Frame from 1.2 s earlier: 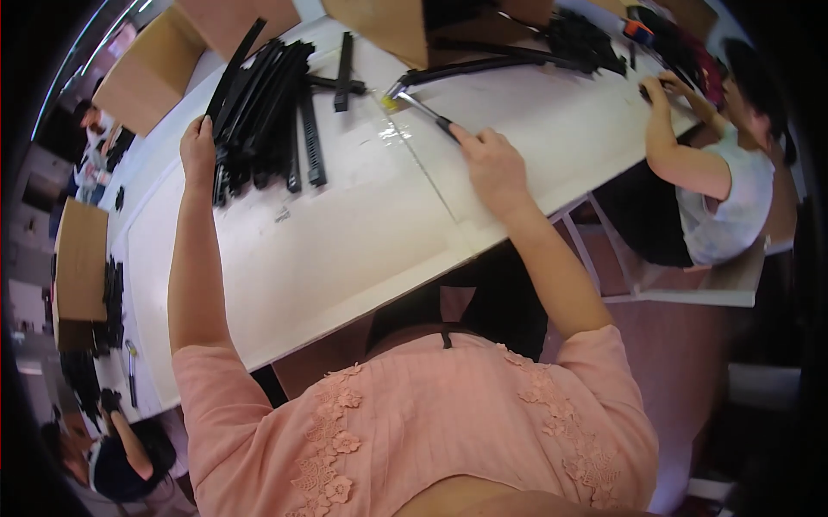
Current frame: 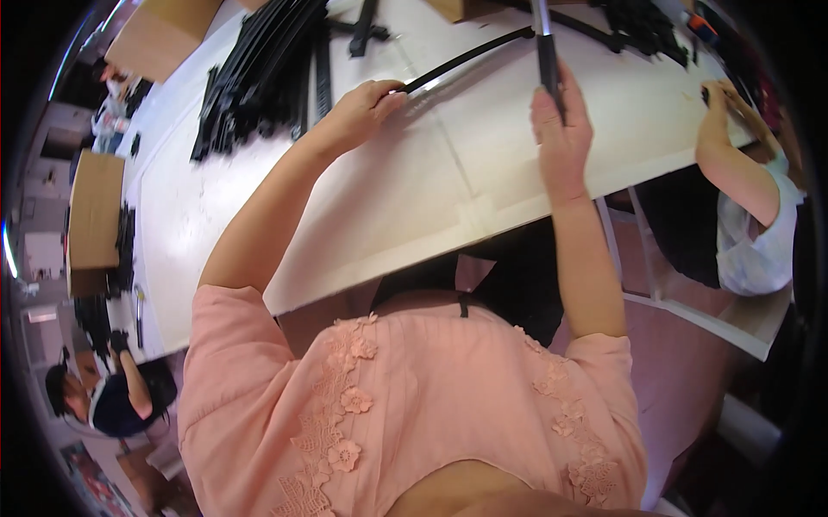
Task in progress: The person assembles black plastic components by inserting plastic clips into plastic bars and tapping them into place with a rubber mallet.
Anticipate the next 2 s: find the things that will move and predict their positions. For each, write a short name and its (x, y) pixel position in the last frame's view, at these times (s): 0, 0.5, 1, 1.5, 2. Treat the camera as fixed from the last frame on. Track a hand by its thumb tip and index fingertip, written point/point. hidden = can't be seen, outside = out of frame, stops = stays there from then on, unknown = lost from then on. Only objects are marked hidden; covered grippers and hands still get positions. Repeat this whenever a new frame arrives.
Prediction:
long black plastic bar: (459, 59) (379, 162) (363, 186) stops
yellow-headed mallet with black grip: (545, 32) (479, 63) (451, 171) (406, 225) (415, 214)
left hand: (403, 99)/(402, 89) (331, 209)/(331, 187) (320, 222)/(317, 205) stops
right hand: (538, 92)/(550, 62) (504, 121)/(505, 85) (485, 246)/(483, 196) (468, 282)/(447, 238) (468, 282)/(445, 239)

